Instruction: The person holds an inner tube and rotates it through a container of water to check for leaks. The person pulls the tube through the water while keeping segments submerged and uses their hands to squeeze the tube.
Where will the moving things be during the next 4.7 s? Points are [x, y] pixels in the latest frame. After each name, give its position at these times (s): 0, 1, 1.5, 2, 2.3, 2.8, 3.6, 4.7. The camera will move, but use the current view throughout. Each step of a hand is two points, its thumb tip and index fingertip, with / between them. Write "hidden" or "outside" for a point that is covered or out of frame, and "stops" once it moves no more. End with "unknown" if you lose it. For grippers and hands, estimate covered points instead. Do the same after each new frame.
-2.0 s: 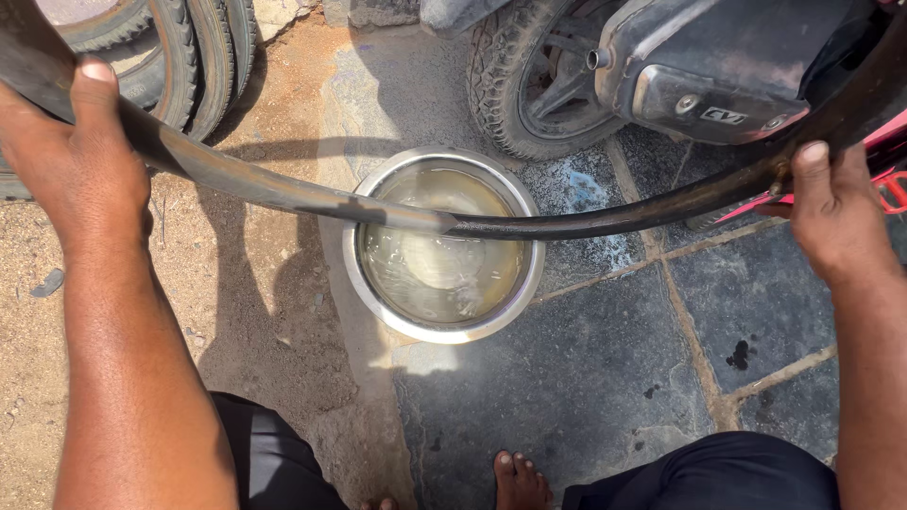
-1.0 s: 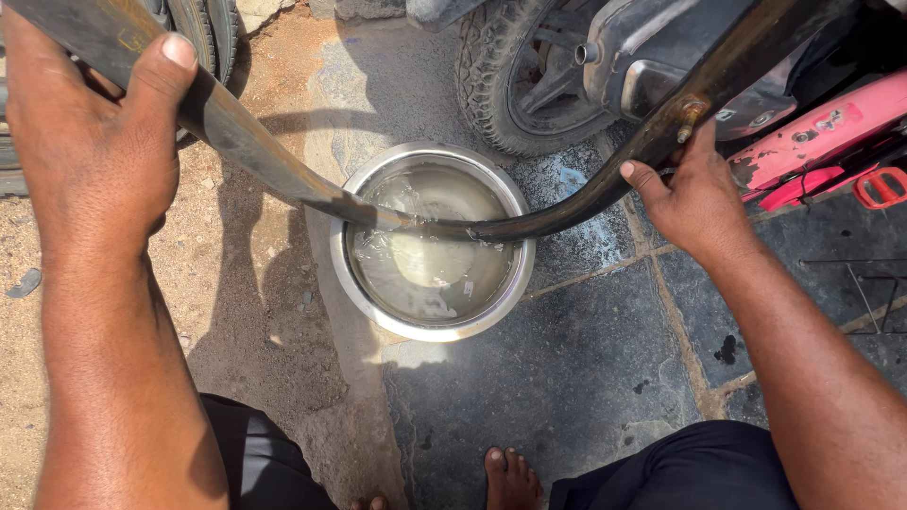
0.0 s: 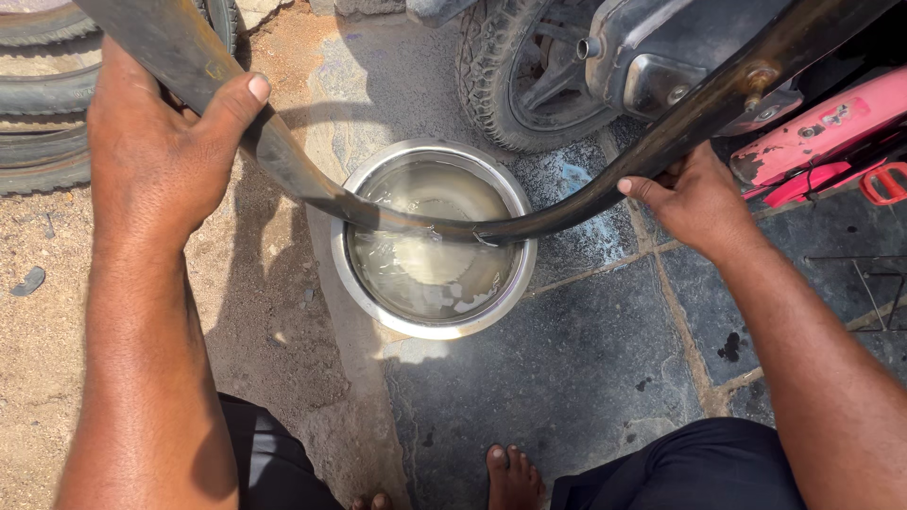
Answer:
left hand: [251, 98]/[182, 31] [307, 142]/[257, 98] [328, 156]/[292, 120] [330, 164]/[297, 138] [340, 183]/[313, 177] [352, 199]/[342, 205] [369, 209]/[348, 208] [117, 86]/[41, 16]
right hand: [625, 184]/[660, 143] [619, 192]/[656, 155] [633, 188]/[674, 137] [632, 200]/[653, 177] [678, 177]/[718, 141] [731, 157]/[779, 107] [816, 150]/[833, 123] [860, 138]/[880, 108]

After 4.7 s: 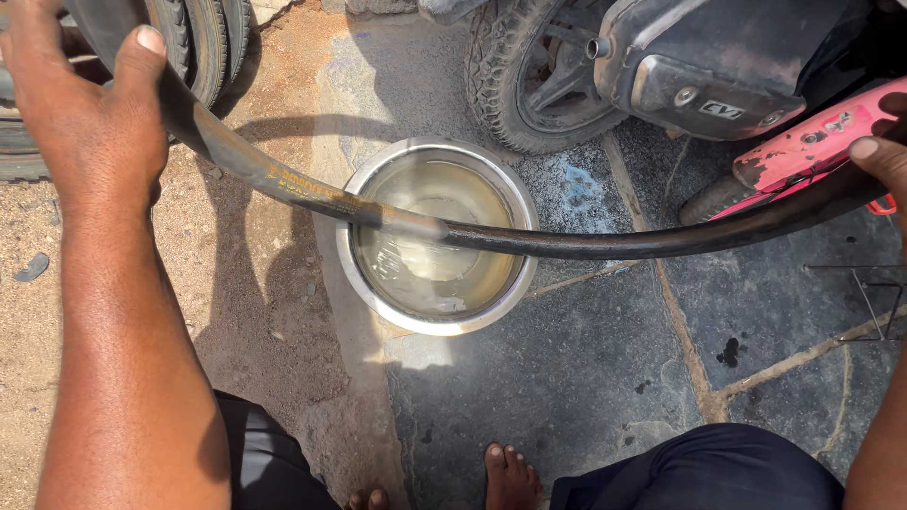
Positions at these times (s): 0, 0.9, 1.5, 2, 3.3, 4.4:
left hand: [139, 73]/[70, 1] [145, 61]/[96, 6] [130, 37]/outside [228, 81]/[156, 11] [328, 133]/[292, 96] [339, 173]/[318, 171]
right hand: [860, 150]/[879, 121] [650, 198]/[678, 131] [598, 208]/[621, 183] [632, 188]/[658, 159] [636, 194]/[660, 172] [649, 194]/[677, 150]

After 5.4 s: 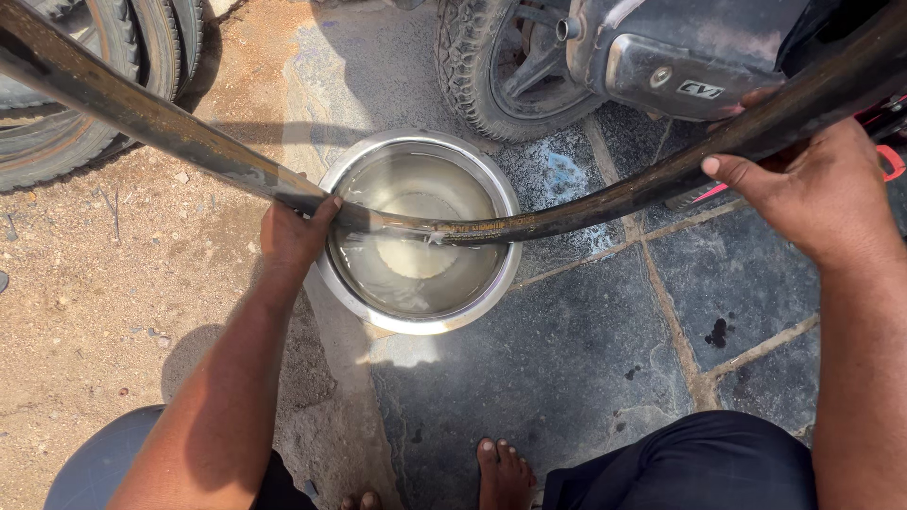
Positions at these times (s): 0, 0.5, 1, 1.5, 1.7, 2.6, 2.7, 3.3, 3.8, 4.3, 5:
black rubber inner tube: [453, 232] [442, 221] [427, 221] [428, 226] [431, 225] [428, 232] [428, 233] [423, 232] [430, 232] stops
left hand: [338, 203]/[314, 204] [201, 184]/[160, 143] [34, 61]/outside outside [14, 29]/[12, 57] [96, 31]/[55, 23] [148, 55]/[90, 26] [250, 119]/[207, 96] [281, 135]/[234, 111] [296, 154]/[262, 151] [318, 178]/[304, 190]
right hand: [711, 159]/[748, 107] [809, 113]/[819, 95] [796, 116]/[804, 107] [643, 168]/[667, 134] [608, 167]/[640, 122] [581, 174]/[608, 139] [587, 170]/[618, 131] [590, 193]/[609, 166] [595, 191]/[618, 165] [594, 191]/[619, 161] [648, 161]/[675, 130]

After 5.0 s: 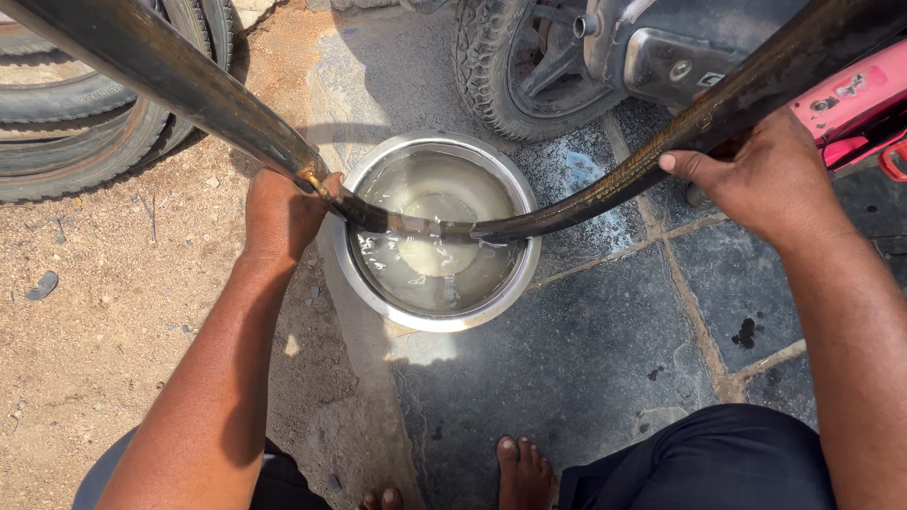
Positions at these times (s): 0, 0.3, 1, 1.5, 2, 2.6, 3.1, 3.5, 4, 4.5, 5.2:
black rubber inner tube: [453, 231] [451, 230] [486, 230] [563, 220] [570, 264] [567, 250] [476, 252] [590, 317] [613, 323] [557, 256] [554, 261]
left hand: [340, 183]/[326, 194] [345, 189]/[331, 196] [371, 204]/[352, 199] [448, 114]/[399, 28] unknown
right hand: [667, 162]/[695, 131] [706, 149]/[737, 120] [814, 115]/[889, 68] [679, 39]/outside [604, 169]/[641, 115] [591, 135]/[617, 110] [563, 160]/[583, 152] [634, 81]/[663, 51] outside [614, 128]/[624, 128] [571, 180]/[586, 164]

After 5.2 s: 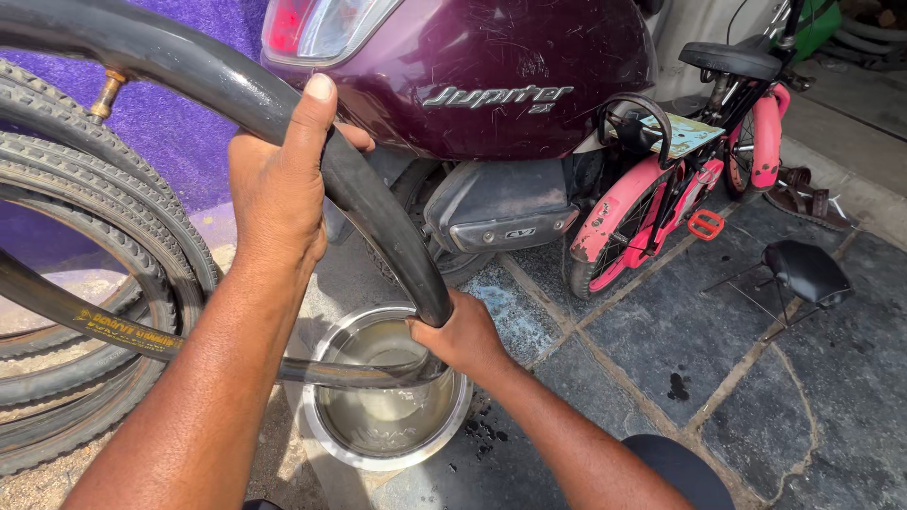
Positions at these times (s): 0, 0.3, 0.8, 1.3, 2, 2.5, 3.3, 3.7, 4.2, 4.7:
black rubber inner tube: [368, 375] [378, 361] [366, 364] [365, 353] [372, 353] [383, 354] [354, 379] [359, 361] [321, 347] [321, 347]
left hand: [312, 82]/[333, 114] [390, 132]/[389, 150] [383, 105]/[373, 117] [378, 103]/[360, 104] [301, 35]/[307, 55] [342, 81]/[345, 97] [468, 181]/[439, 173] [369, 361]/[373, 374] [353, 386]/[373, 391] [392, 378]/[398, 369]
right hand: [406, 315]/[422, 299] [383, 263]/[402, 240] [375, 254]/[399, 238] [380, 257]/[403, 236] [394, 274]/[413, 251] [399, 274]/[416, 253] [503, 250]/[501, 186] [516, 222]/[535, 163] [410, 375]/[418, 380] [337, 351]/[358, 358]

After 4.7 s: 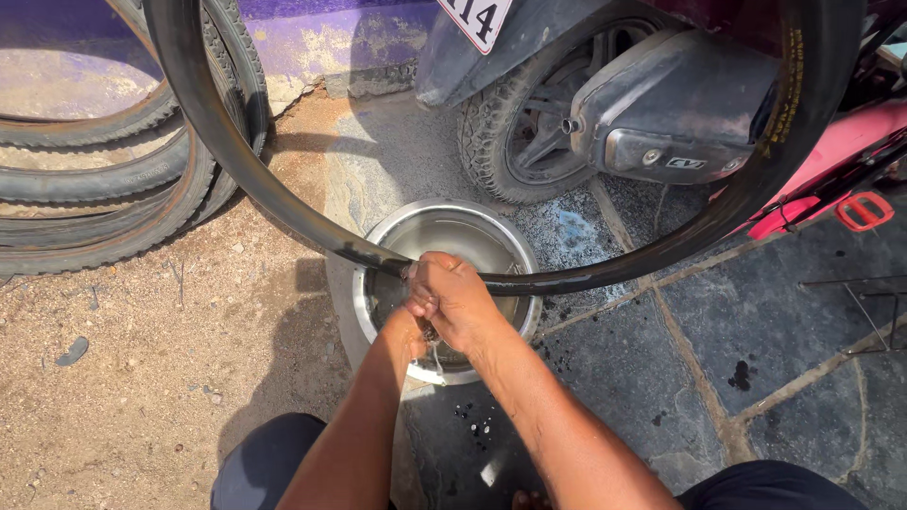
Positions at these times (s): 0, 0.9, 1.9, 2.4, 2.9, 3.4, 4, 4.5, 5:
black rubber inner tube: [503, 285] [503, 285] [503, 285] [503, 285] [503, 285] [482, 278] [488, 304] [499, 298] [479, 291]
left hand: [429, 304]/[437, 296] [407, 303]/[419, 303] [426, 262]/[429, 281] [416, 245]/[423, 243] [431, 193]/[449, 208] [345, 276]/[339, 253] [209, 95]/[109, 42] [203, 117]/[85, 47] [149, 113]/[105, 100]
right hand: [415, 271]/[438, 286] [460, 314]/[459, 318] [434, 215]/[463, 238] [467, 236]/[454, 238] [528, 152]/[509, 145] [537, 300]/[539, 292] [672, 246]/[697, 227] [726, 236]/[750, 211] [688, 252]/[720, 211]

